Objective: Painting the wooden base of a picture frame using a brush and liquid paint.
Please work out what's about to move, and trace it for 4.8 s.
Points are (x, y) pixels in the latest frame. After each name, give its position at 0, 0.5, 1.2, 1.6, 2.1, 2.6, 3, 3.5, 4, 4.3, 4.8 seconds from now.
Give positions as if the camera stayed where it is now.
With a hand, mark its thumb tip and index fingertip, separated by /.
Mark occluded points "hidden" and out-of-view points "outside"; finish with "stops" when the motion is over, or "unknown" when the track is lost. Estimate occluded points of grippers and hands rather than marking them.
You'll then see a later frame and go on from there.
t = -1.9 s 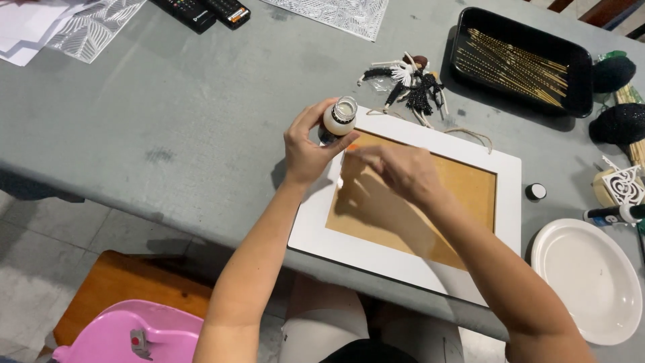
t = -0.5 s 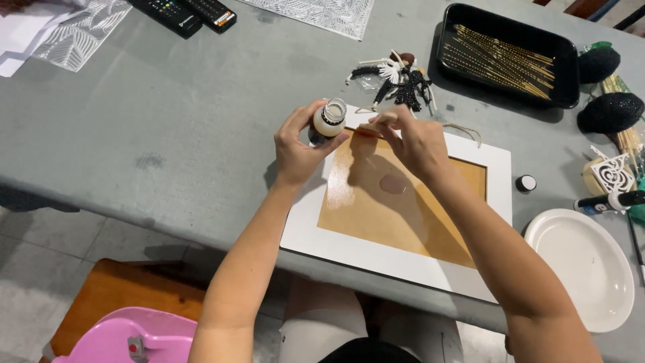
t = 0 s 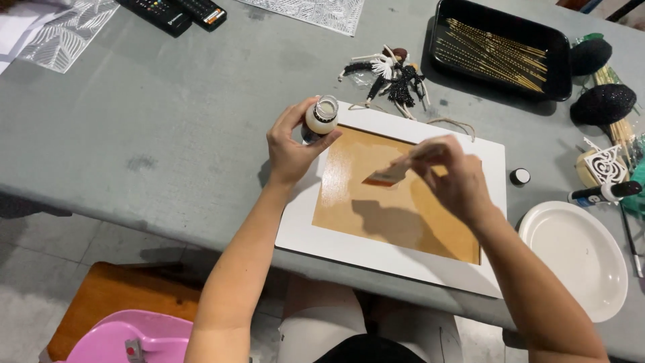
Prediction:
flat paintbrush with wooden handle and orange bristles: (403, 164) (401, 160) (422, 169) (426, 200) (401, 172) (380, 188) (379, 130) (384, 130) (361, 128) (350, 145) (354, 185)
right hand: (411, 163)/(417, 154) (398, 157)/(411, 146) (437, 166)/(447, 159) (436, 198)/(440, 192) (401, 171)/(416, 163) (382, 190)/(383, 188) (382, 125)/(396, 117) (384, 130)/(390, 123) (362, 130)/(365, 124) (348, 150)/(351, 144) (358, 177)/(366, 163)

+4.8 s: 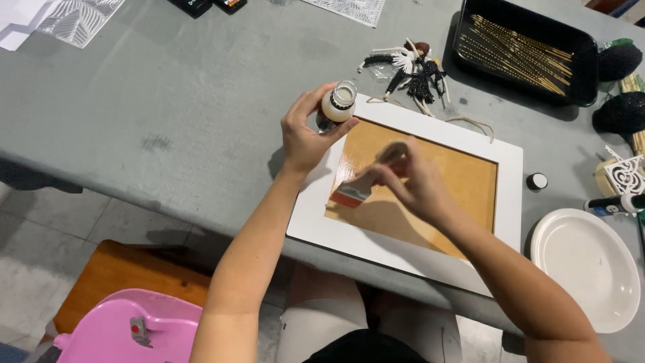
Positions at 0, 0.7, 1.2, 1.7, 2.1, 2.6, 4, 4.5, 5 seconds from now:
flat paintbrush with wooden handle and orange bristles: (370, 177) (357, 176) (398, 169) (359, 174) (352, 175) (361, 181) (397, 144) (390, 189) (406, 151)
right hand: (374, 170)/(384, 156) (360, 164)/(367, 149) (419, 153)/(417, 144) (365, 161)/(356, 148) (352, 164)/(344, 154) (360, 175)/(365, 160) (402, 143)/(406, 135) (398, 175)/(395, 168) (411, 154)/(415, 152)

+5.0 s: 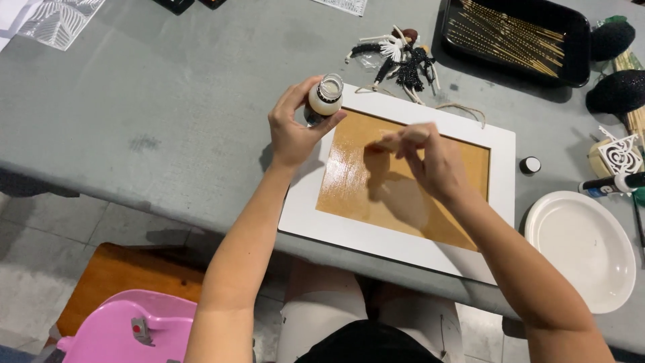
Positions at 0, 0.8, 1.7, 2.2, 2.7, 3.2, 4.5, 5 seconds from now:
flat paintbrush with wooden handle and orange bristles: (395, 140) (417, 113) (429, 156) (421, 188) (440, 160) (457, 123) (410, 136) (396, 130)
left hand: (346, 112)/(320, 76) (347, 113)/(321, 76) (350, 117)/(324, 82) stops
right hand: (400, 143)/(405, 141) (421, 110)/(423, 108) (442, 155)/(445, 152) (430, 188)/(431, 188) (447, 163)/(449, 162) (464, 121)/(468, 118) (414, 138)/(417, 139) (400, 131)/(404, 130)

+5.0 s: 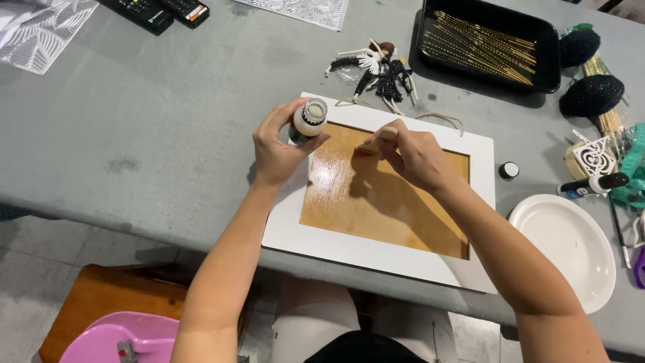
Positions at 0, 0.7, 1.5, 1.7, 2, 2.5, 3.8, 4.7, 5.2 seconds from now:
small paint bottle with black label: (308, 120) (309, 121) (310, 121) (309, 120) (311, 122) (318, 124) (342, 150) (365, 194) (366, 196)
flat paintbrush with wooden handle and orange bristles: (376, 142) (399, 157) (435, 143) (423, 181) (422, 200) (406, 207) (471, 171) (481, 207) (478, 209)
left hand: (330, 136)/(305, 98) (332, 136)/(307, 99) (330, 136)/(307, 101) (331, 135)/(306, 100) (332, 138)/(309, 101) (337, 141)/(317, 103) (360, 170)/(352, 133) (370, 212)/(372, 176) (368, 213)/(374, 179)
right hand: (381, 142)/(384, 142) (408, 156)/(409, 160) (441, 144)/(442, 145) (425, 185)/(427, 185) (428, 182)/(427, 183) (418, 202)/(419, 205) (505, 162)/(504, 153) (514, 207)/(523, 201) (509, 208)/(518, 201)

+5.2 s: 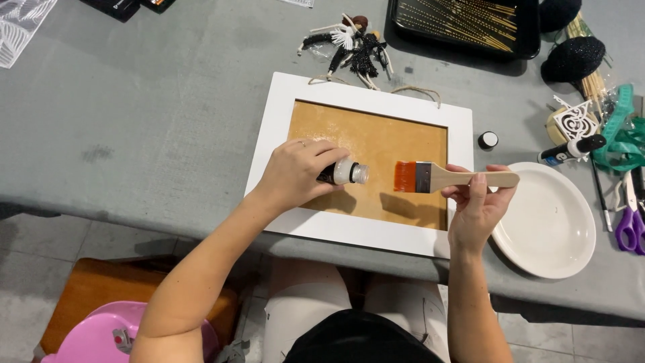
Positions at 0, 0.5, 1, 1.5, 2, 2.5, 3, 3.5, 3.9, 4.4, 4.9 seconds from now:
small paint bottle with black label: (341, 171) (340, 173) (343, 173) (347, 171) (332, 147) (297, 111) (293, 113) stops
flat paintbrush with wooden handle and orange bristles: (453, 178) (453, 179) (454, 180) (440, 176) (422, 174) (378, 168) (367, 178) (388, 178) (384, 177) (372, 177) (357, 175)
left hand: (344, 189)/(347, 154) (340, 189)/(345, 156) (341, 187)/(348, 157) (355, 191)/(352, 156) (344, 166)/(339, 129) (318, 130)/(302, 91) (314, 132)/(296, 94) stops
right hand: (483, 175)/(492, 168) (482, 175)/(491, 168) (484, 176)/(492, 169) (471, 175)/(472, 168) (432, 168)/(444, 161) (379, 163)/(381, 150) (370, 169)/(371, 161) (388, 165)/(391, 151) (383, 164)/(385, 151) (371, 166)/(373, 148) (354, 161)/(359, 148)

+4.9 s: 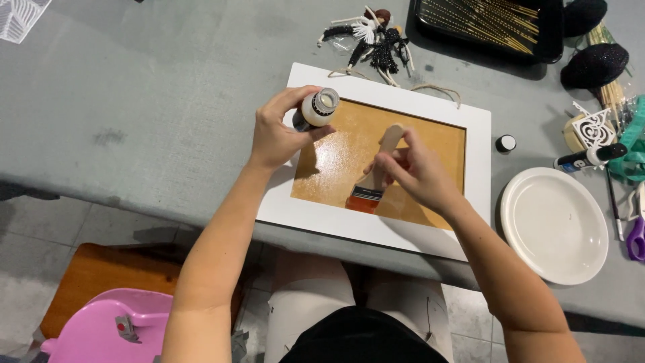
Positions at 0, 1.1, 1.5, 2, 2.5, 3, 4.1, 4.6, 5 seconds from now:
flat paintbrush with wooden handle and orange bristles: (376, 172) (354, 164) (363, 158) (372, 148) (352, 167) (380, 155) (419, 170) (429, 172) (441, 180)
right hand: (374, 158)/(379, 144) (359, 142)/(351, 133) (374, 140)/(369, 132) (380, 133)/(377, 124) (354, 152)/(353, 142) (379, 141)/(385, 131) (422, 156)/(426, 148) (434, 155)/(435, 148) (444, 166)/(443, 158)

